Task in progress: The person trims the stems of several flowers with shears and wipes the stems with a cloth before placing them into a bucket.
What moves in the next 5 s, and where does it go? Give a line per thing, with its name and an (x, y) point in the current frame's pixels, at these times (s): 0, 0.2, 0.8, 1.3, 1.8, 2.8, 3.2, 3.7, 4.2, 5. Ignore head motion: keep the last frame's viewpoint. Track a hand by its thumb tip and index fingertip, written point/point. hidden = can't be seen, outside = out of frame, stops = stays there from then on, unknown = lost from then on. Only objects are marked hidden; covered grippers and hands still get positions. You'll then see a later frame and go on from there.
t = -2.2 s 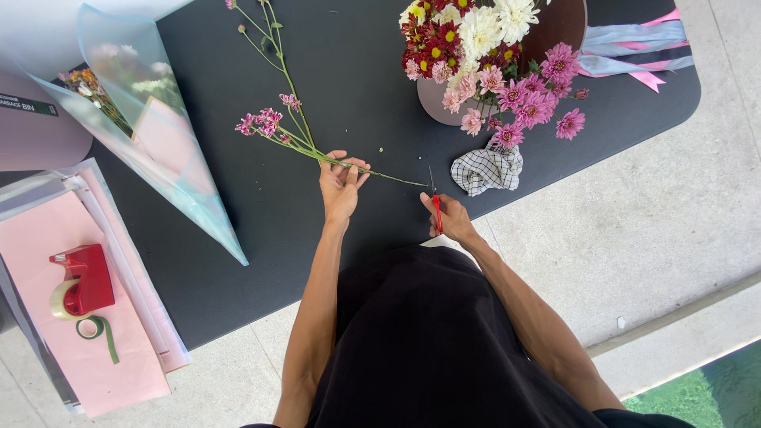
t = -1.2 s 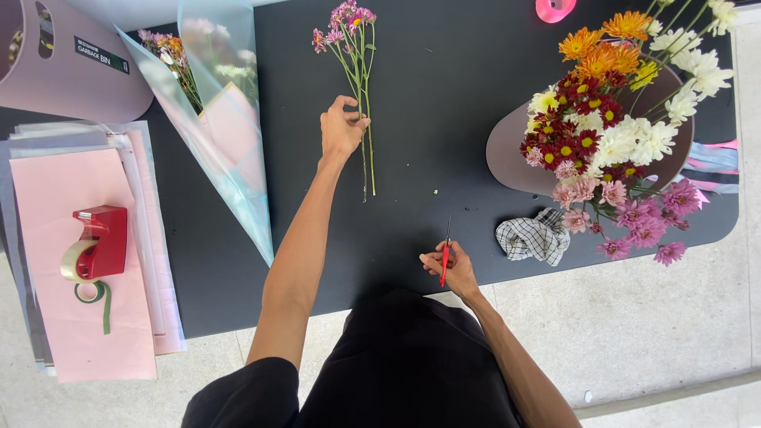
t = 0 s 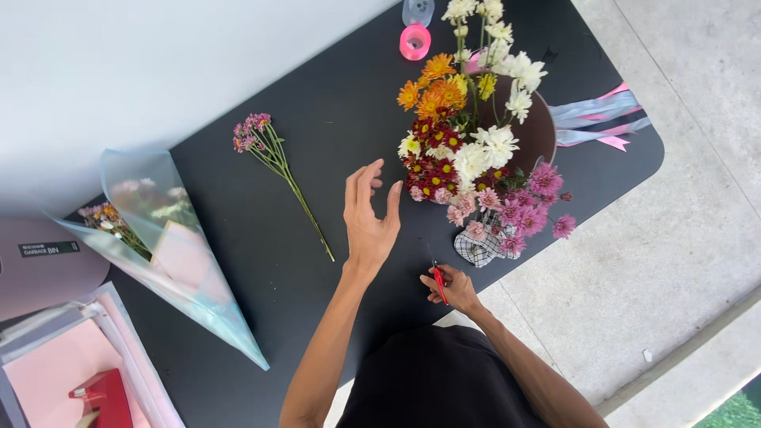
red-handled shears: (438, 276) (457, 277) (499, 280) (562, 254) (713, 162) (631, 181) (648, 231) (599, 209) (519, 332) (441, 262)
white chrysanthemum stem: (511, 97) (511, 97) (496, 99) (518, 98) (575, 64) (416, 139) (405, 147) (397, 143) (371, 163) (386, 159)
left hand: (395, 183)/(372, 152) (489, 131)/(491, 115) (507, 107)/(487, 86) (520, 96)/(515, 95) (585, 69)/(552, 72) (472, 141)/(475, 123) (445, 141)/(445, 119) (443, 141)/(441, 120) (406, 161)/(401, 139) (419, 158)/(416, 137)
right hand: (422, 277)/(429, 273) (436, 280)/(442, 273) (470, 281)/(473, 273) (514, 251)/(520, 236) (585, 148)/(616, 125) (517, 156)/(536, 115) (531, 161)/(567, 134) (519, 168)/(536, 132) (482, 321)/(468, 291) (437, 263)/(434, 252)

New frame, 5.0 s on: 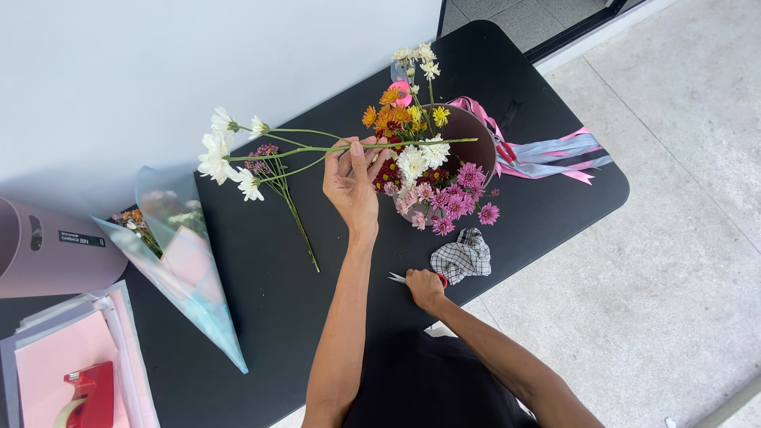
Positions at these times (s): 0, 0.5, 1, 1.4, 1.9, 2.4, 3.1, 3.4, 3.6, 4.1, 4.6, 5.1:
red-handled shears: (416, 281) (417, 291) (417, 291) (417, 291) (417, 291) (417, 291) (417, 291) (414, 289) (415, 289) (411, 295) (489, 265) (500, 177)
black-and-white checkered cloth: (463, 257) (472, 254) (515, 236) (490, 183) (410, 228) (453, 294) (467, 259) (469, 266) stops
white chrysanthemum stem: (332, 149) (332, 144) (335, 139) (365, 124) (361, 132) (285, 131) (294, 174) (292, 180) (292, 181) (295, 180) (311, 156) (320, 136)
left hand: (356, 147)/(357, 135) (355, 144)/(356, 132) (347, 141)/(349, 128) (389, 144)/(397, 132) (381, 153)/(391, 142) (293, 135)/(304, 127) (309, 181)/(319, 173) (307, 185)/(315, 178) (308, 188)/(315, 181) (308, 182)/(316, 175) (327, 154)/(329, 146) (333, 134)/(333, 126)
right hand: (418, 287)/(415, 276) (454, 272)/(468, 247) (507, 244)/(513, 233) (506, 208)/(513, 144) (409, 213)/(402, 211) (451, 287)/(444, 284) (450, 277)/(462, 252) (420, 307)/(422, 289) (429, 306)/(428, 283) (422, 309)/(423, 294) (466, 275)/(453, 285) (493, 171)/(466, 207)

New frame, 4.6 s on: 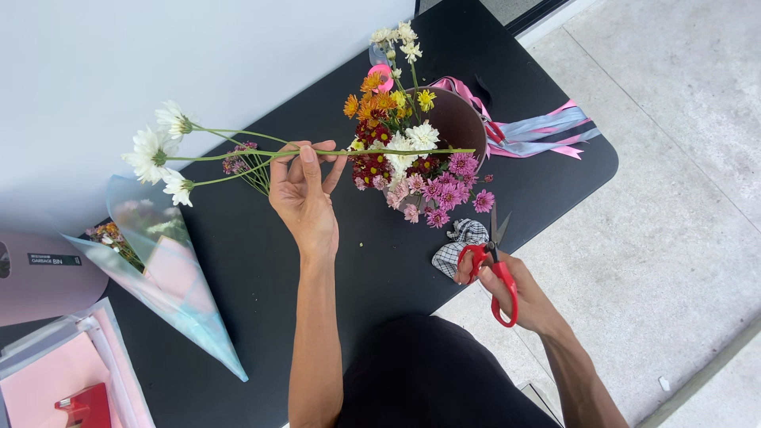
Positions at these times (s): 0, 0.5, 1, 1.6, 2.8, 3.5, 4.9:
red-handled shears: (492, 259) (500, 165) (499, 158) (495, 171) (402, 293) (409, 293) (415, 294)
white chrysanthemum stem: (291, 153) (293, 134) (294, 135) (299, 137) (302, 278) (277, 218) (268, 210)
left hand: (309, 150)/(310, 141) (313, 128)/(313, 119) (316, 130)/(317, 120) (321, 133)/(322, 124) (311, 275)/(313, 272) (282, 233)/(283, 232) (308, 250)/(277, 244)
right hand: (465, 266)/(452, 277) (487, 156)/(461, 195) (483, 144)/(459, 187) (475, 163)/(460, 205) (392, 289)/(406, 306) (414, 307)/(431, 298) (453, 279)/(451, 275)

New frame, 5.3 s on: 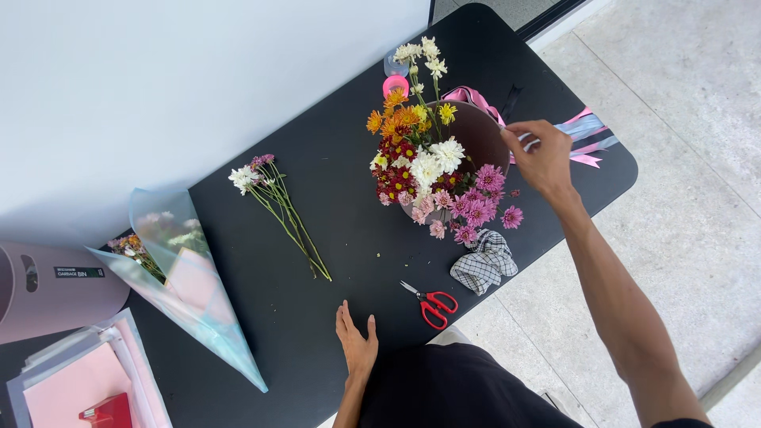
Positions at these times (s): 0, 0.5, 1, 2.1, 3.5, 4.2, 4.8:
long cream chrysanthemum stem: (430, 105) (435, 114) (519, 61) (342, 155) (362, 148) (333, 196) (310, 221)
left hand: (369, 316)/(341, 300) (373, 327)/(344, 313) (373, 315)/(343, 302) (375, 146)/(375, 136) (402, 142)/(401, 135) (354, 196)/(357, 191) (339, 233)/(347, 216)
right hand: (510, 126)/(510, 127) (430, 128)/(437, 130) (503, 63)/(504, 71) (402, 165)/(402, 105) (416, 188)/(459, 131) (509, 228)/(536, 208) (470, 267)/(480, 253)

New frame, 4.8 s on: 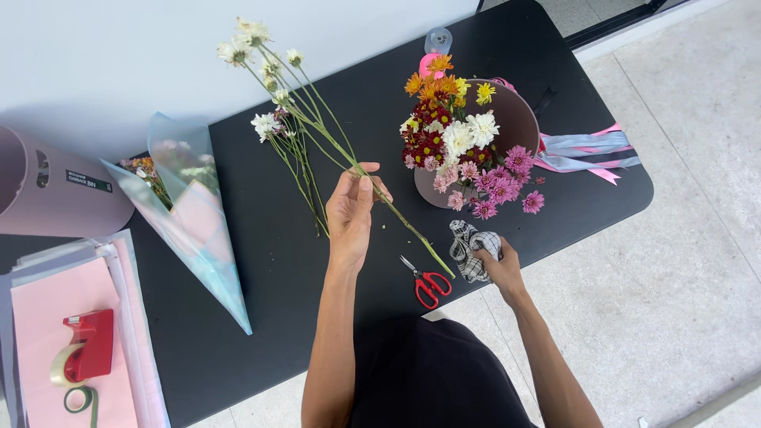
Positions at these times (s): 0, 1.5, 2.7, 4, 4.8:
black-and-white checkered cloth: (473, 250) (393, 259) (400, 268) (400, 267) (404, 272)
long cream chrysanthemum stem: (342, 152) (330, 166) (317, 163) (368, 153) (359, 155)
left hand: (363, 179)/(373, 165) (361, 191)/(363, 196) (336, 178)/(343, 194) (387, 178)/(382, 184) (377, 193)/(386, 182)
right hand: (472, 252)/(484, 242) (401, 250)/(399, 245) (416, 263)/(411, 245) (393, 272)/(390, 244) (405, 255)/(410, 238)

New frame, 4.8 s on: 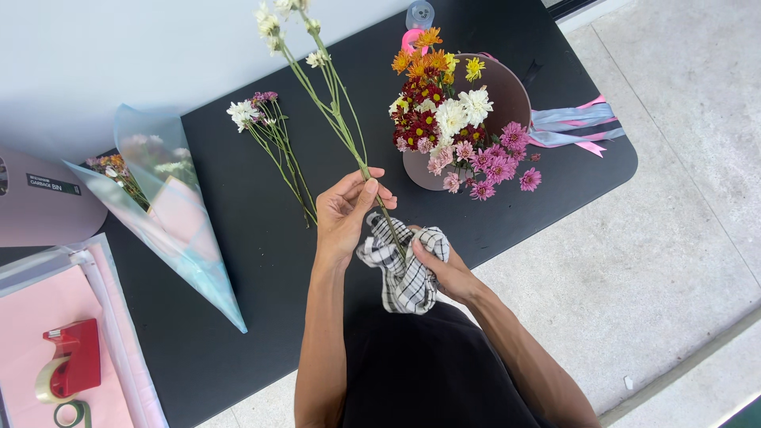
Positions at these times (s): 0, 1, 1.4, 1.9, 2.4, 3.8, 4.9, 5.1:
red-handled shears: hidden hidden (421, 264) (421, 264) (416, 266) (414, 249) (420, 246) (425, 249)
black-and-white checkered cloth: (404, 262) (411, 251) (467, 242) (471, 222) stops
long cream chrysanthemum stem: (351, 143) (337, 148) (275, 165) (265, 180) (266, 190) (239, 211) (270, 208) (285, 207)
left hand: (372, 181)/(380, 170) (371, 184)/(375, 173) (309, 180)/(312, 169) (309, 187)/(311, 178) (307, 194)/(311, 185) (278, 210)/(281, 203) (309, 208)/(312, 203) (325, 208)/(329, 204)
right hand: (403, 243)/(405, 226) (416, 259)/(408, 230) (466, 242)/(469, 226) (447, 252)/(478, 214) (422, 281)/(424, 254) (420, 258)/(398, 242) (415, 242)/(402, 244) (418, 243)/(408, 248)

